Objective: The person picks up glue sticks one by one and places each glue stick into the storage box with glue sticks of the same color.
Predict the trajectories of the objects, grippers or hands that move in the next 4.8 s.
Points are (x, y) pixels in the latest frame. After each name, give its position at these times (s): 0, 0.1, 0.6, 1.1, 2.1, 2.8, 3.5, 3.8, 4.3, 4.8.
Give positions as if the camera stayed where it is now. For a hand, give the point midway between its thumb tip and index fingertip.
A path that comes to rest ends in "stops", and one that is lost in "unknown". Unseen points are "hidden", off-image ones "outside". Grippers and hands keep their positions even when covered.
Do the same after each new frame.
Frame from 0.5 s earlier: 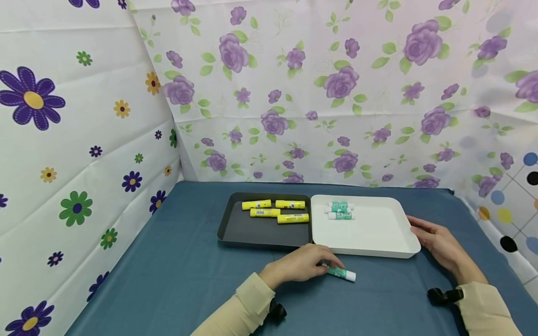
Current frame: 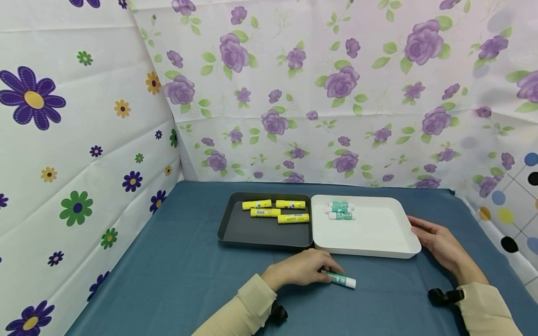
green and white glue stick: (341, 280) (341, 280) (342, 277) (342, 268) (345, 215) (352, 213) (348, 215) (347, 215) (348, 219) (346, 221)
left hand: (333, 274) (333, 275) (334, 273) (334, 264) (336, 214) (345, 210) (343, 213) (343, 214) (343, 217) (340, 218)

